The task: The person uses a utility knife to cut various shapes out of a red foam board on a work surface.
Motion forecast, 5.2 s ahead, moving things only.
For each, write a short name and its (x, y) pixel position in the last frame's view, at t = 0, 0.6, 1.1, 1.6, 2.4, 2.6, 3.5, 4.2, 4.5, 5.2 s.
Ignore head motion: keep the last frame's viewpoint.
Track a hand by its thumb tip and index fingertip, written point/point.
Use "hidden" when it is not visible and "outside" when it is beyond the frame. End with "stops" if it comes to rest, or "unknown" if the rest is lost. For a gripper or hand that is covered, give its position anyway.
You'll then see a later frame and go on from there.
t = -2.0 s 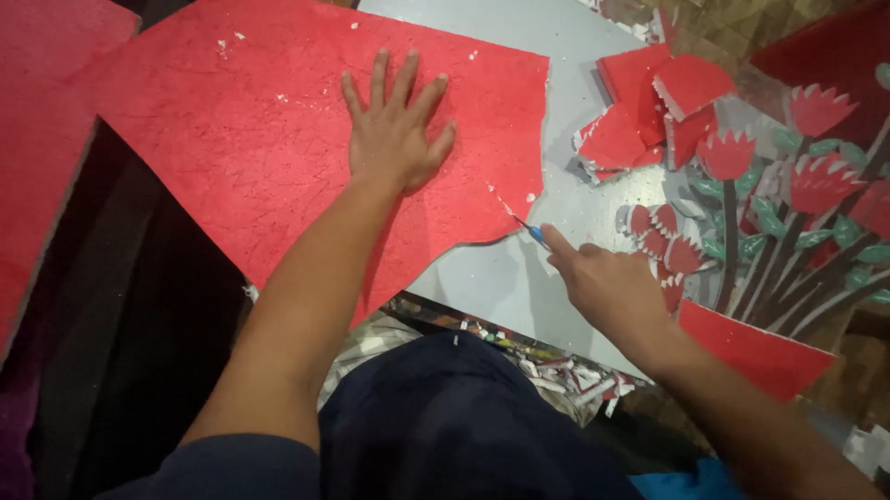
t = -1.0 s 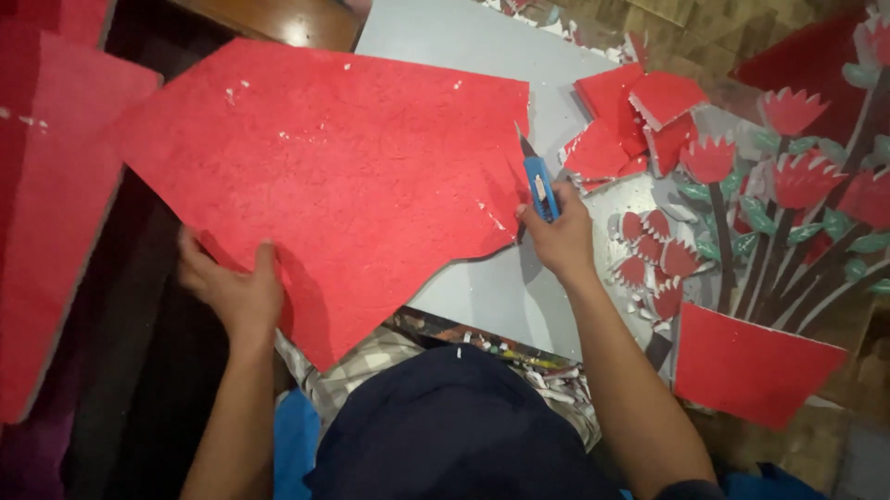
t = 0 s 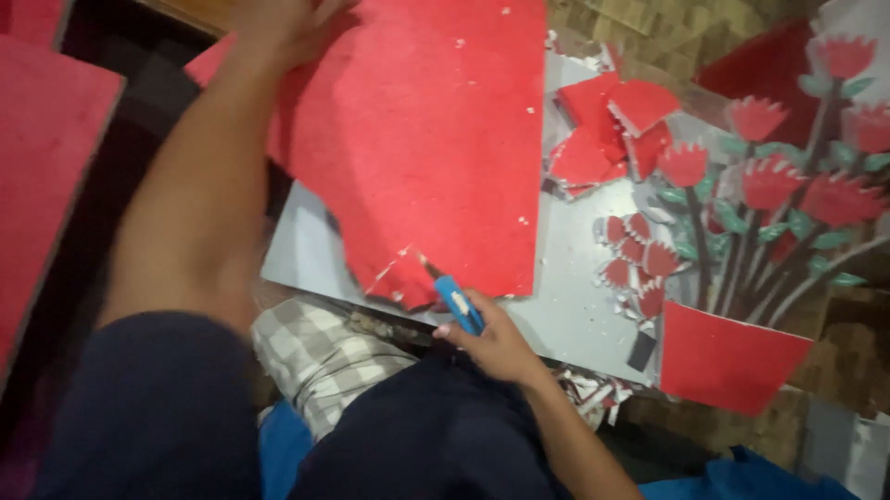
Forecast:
blue utility knife: (456, 300) (517, 269) (468, 242) (461, 237) (445, 226) (454, 234) (467, 250) (504, 313) (468, 246) (552, 242)
left hand: (334, 8)/(302, 19) (372, 131)/(375, 103) (392, 181)/(393, 156) (391, 182)/(393, 156) (392, 178)/(392, 153) (393, 177)/(393, 156) (429, 184)/(393, 160) (427, 178)/(398, 165) (393, 171)/(392, 160) (439, 299)/(437, 255)
right hand: (438, 328)/(444, 303) (513, 285)/(505, 274) (480, 263)/(475, 237) (478, 259)/(470, 234) (477, 245)/(456, 224) (508, 255)/(475, 240) (491, 272)/(480, 254) (529, 346)/(513, 305) (490, 271)/(473, 235) (550, 253)/(542, 248)

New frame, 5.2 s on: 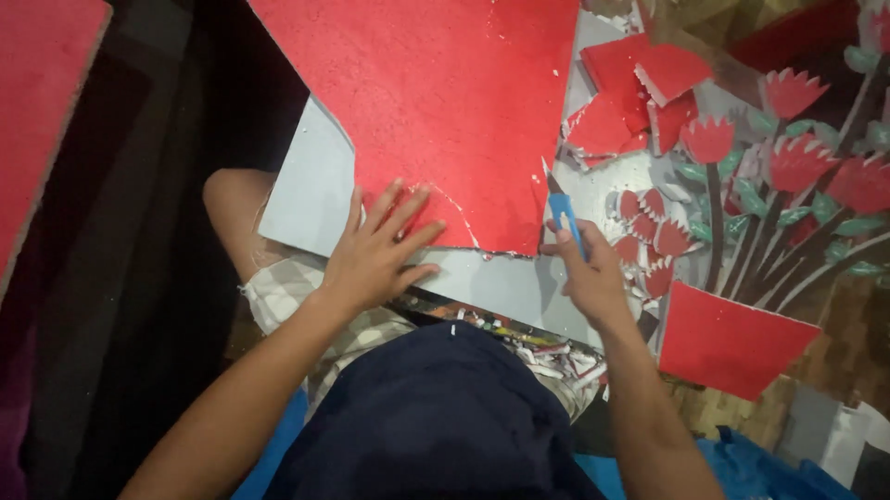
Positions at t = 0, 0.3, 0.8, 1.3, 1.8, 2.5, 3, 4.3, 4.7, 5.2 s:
large red foam board: (434, 86) (434, 86) (434, 86) (434, 86) (434, 86) (440, 63) (413, 77) (410, 90) stops
blue utility knife: (565, 217) (552, 226) (543, 230) (548, 236) (604, 242) (554, 224) (523, 232) (491, 252) (511, 246) (484, 233)
curved red foam piece: (424, 219) (424, 219) (422, 222) (414, 195) (634, 106) (645, 167) stops
left hand: (443, 270)/(444, 224) (411, 265)/(425, 235) (424, 249)/(424, 222) (401, 217)/(433, 201) (603, 131)/(630, 115) (406, 123)/(400, 80) (403, 126)/(385, 90) (419, 113)/(382, 94) stops
right hand: (562, 228)/(553, 223) (551, 236)/(542, 232) (542, 237)/(533, 234) (551, 240)/(537, 234) (611, 246)/(599, 235) (553, 235)/(546, 224) (520, 250)/(520, 225) (502, 293)/(501, 252) (518, 275)/(517, 238) (492, 260)/(492, 227)

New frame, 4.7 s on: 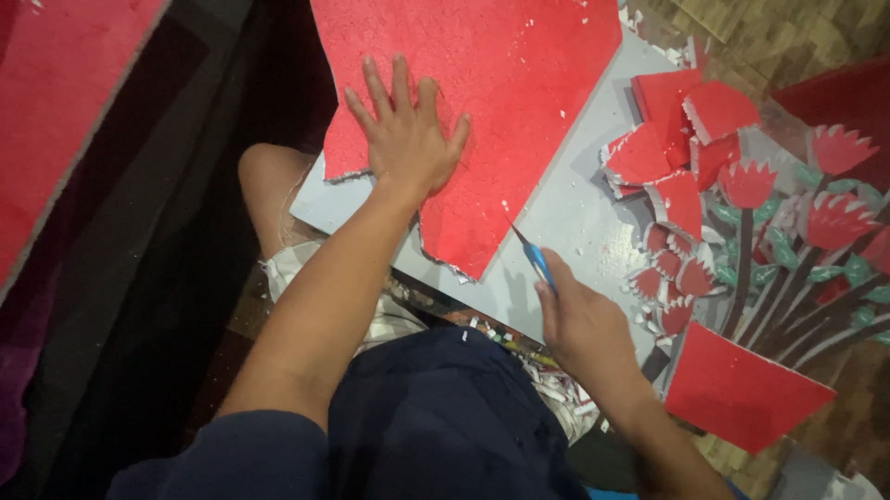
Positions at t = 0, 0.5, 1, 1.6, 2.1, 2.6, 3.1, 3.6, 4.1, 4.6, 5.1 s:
large red foam board: (466, 90) (466, 90) (466, 90) (466, 90) (421, 66) (330, 72) (335, 85) stops
blue utility knife: (537, 260) (510, 243) (499, 229) (602, 307) (568, 233) (573, 174) (580, 219) (529, 181) (521, 177) (511, 147) (505, 141)
left hand: (464, 116)/(429, 88) (464, 115)/(430, 93) (466, 115)/(429, 86) (425, 98)/(400, 51) (345, 128)/(318, 86) (381, 191)/(375, 178) (443, 190)/(445, 159) (483, 121)/(490, 87) stops
right hand: (539, 290)/(543, 252) (514, 272)/(519, 238) (510, 262)/(512, 228) (589, 322)/(594, 320) (556, 228)/(550, 226) (558, 184)/(558, 182) (575, 232)/(582, 207) (532, 209)/(538, 167) (526, 206)/(531, 165) (539, 202)/(521, 155) (536, 197)/(514, 150)

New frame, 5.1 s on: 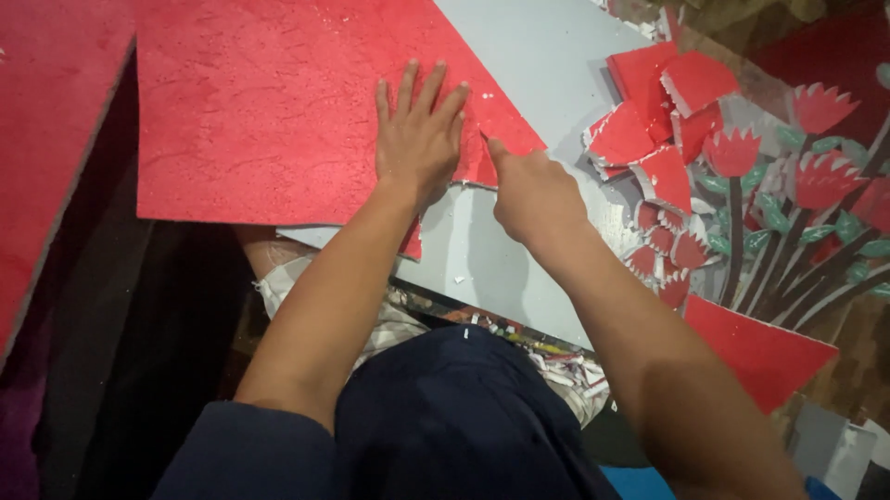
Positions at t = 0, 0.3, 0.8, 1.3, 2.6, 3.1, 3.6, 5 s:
large red foam board: (302, 108) (302, 108) (302, 108) (302, 108) (309, 68) (319, 69) (319, 69) (358, 65)
blue utility knife: (485, 137) (497, 166) (505, 201) (539, 221) (592, 298) (633, 337) (662, 333) (564, 176)
small four-sided red foam piece: hidden hidden (512, 152) (512, 152) (512, 152) (562, 243) (672, 203) (672, 203)
left hand: (461, 115)/(463, 84) (461, 116)/(463, 87) (461, 117)/(464, 90) (461, 118)/(463, 91) (496, 141)/(501, 102) (562, 281)/(574, 222) (614, 224)/(618, 212) (244, 127)/(194, 115)
right hand: (522, 190)/(496, 145) (535, 216)/(503, 170) (540, 255)/(517, 205) (554, 270)/(551, 219) (587, 318)/(598, 267) (618, 348)/(618, 341) (640, 339)/(639, 325) (556, 183)/(550, 179)

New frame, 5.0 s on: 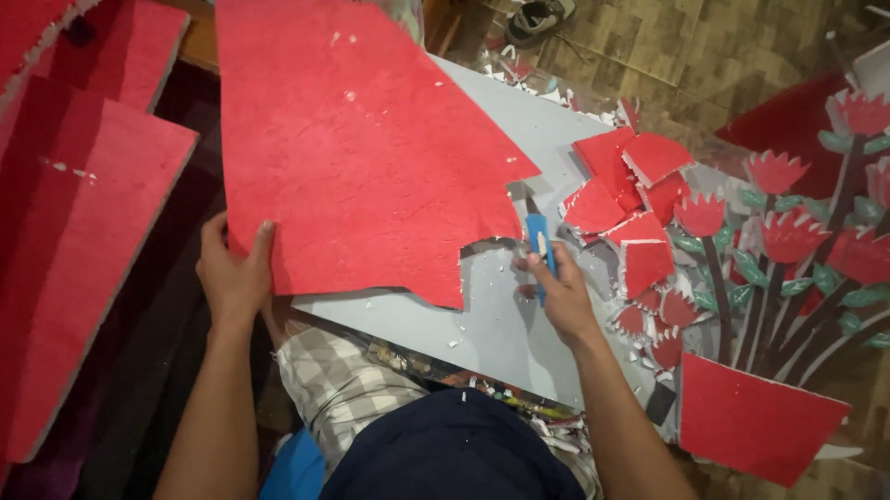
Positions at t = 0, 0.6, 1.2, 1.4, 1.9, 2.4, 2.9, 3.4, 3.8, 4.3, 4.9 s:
blue utility knife: (540, 246) (541, 253) (537, 266) (513, 248) (483, 233) (479, 225) (492, 268) (481, 225) (477, 224) (487, 257) (532, 237)
left hand: (268, 221)/(231, 214) (272, 216)/(239, 207) (401, 188)/(399, 162) (450, 176)/(456, 153) (446, 180)/(454, 156) (445, 178)/(453, 155) (446, 178)/(453, 155) (445, 178)/(452, 155) (445, 178)/(453, 155) (447, 179)/(453, 156) (399, 164)/(374, 126)
right hand: (531, 252)/(528, 249) (534, 260)/(528, 256) (532, 287)/(536, 264) (512, 278)/(514, 234) (489, 264)/(486, 229) (490, 268)/(485, 234) (505, 311)/(501, 271) (491, 263)/(490, 226) (490, 264)/(485, 227) (506, 306)/(496, 262) (527, 253)/(535, 233)

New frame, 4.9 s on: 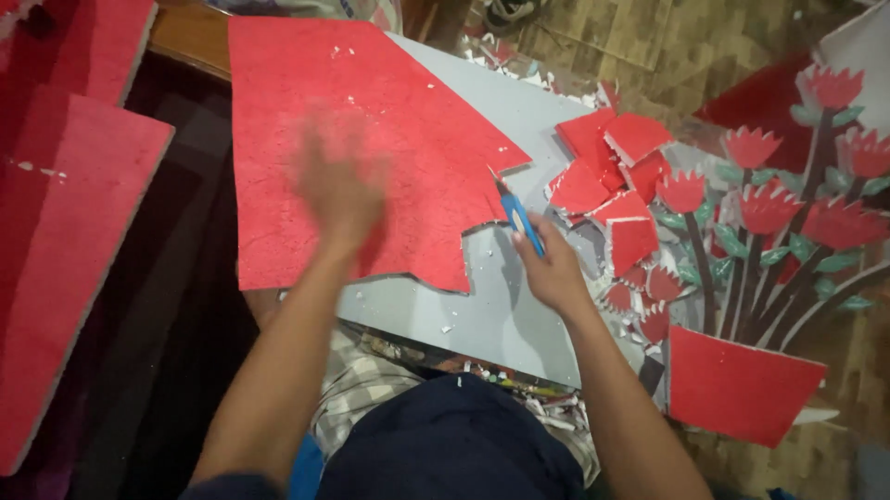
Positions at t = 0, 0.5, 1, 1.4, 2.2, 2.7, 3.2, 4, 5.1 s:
large red foam board: (359, 160) (341, 172) (415, 168) (416, 158) stops
blue utility knife: (519, 219) (490, 272) (491, 321) (491, 287) (458, 266) (444, 247) (448, 257) (511, 300) (456, 261)
left hand: (382, 150)/(354, 113) (241, 119)/(193, 87) (383, 74)/(367, 32) (394, 162)/(398, 139) (402, 183)/(405, 159) stops
right hand: (515, 235)/(522, 216) (487, 290)/(481, 272) (489, 337)/(485, 319) (489, 303)/(485, 289) (465, 283)/(460, 256) (491, 282)/(458, 243) (469, 281)/(465, 259) (517, 329)/(515, 285) (470, 289)/(463, 254)

